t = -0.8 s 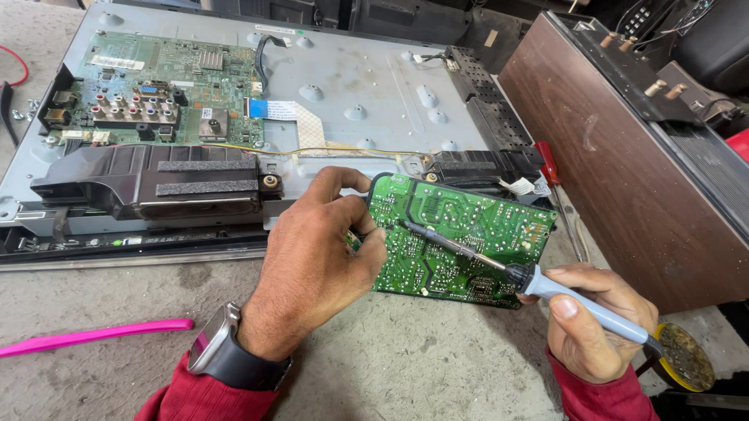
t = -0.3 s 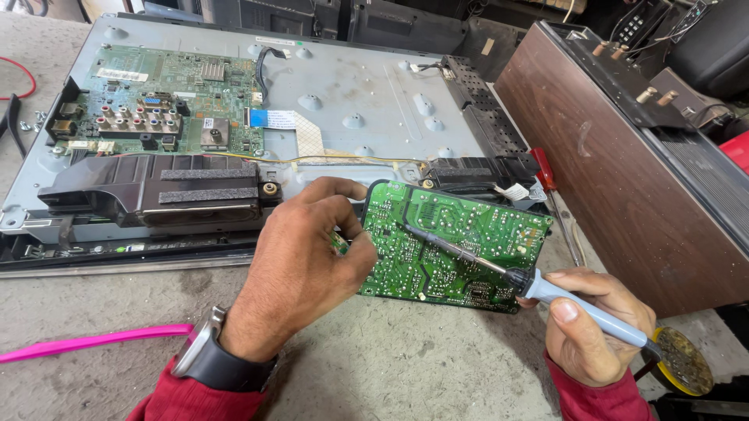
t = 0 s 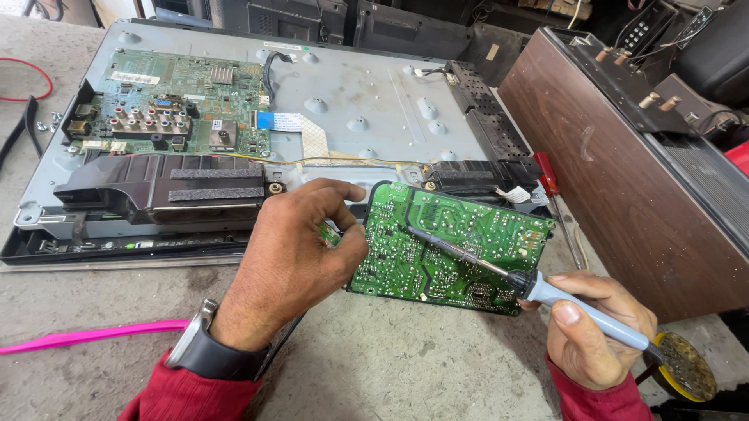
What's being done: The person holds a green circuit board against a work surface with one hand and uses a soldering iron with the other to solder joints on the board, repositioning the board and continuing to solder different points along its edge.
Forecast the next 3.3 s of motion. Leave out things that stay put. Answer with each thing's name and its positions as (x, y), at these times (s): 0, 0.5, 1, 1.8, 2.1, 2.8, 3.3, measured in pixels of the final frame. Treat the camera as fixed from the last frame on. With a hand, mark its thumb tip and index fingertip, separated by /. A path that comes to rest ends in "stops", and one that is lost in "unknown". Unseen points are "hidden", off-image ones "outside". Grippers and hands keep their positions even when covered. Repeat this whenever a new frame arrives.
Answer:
soldering iron with light blue handle: (535, 288) (538, 274) (553, 278) (539, 275) (557, 272) (596, 279) (609, 286)
small green circuit piece: (330, 234) (331, 230) (341, 240) (380, 237) (376, 239) (349, 248) (324, 257)
left hand: (354, 228)/(347, 231) (360, 221)/(349, 226) (374, 235)/(363, 228) (407, 228)/(395, 231) (402, 230)/(390, 236) (382, 214)/(367, 215) (351, 231)/(346, 236)
right hand: (569, 306)/(557, 285) (571, 297)/(560, 276) (588, 300)/(574, 279) (573, 292)/(560, 272) (595, 289)/(580, 271) (647, 297)/(619, 283) (664, 308)/(633, 293)

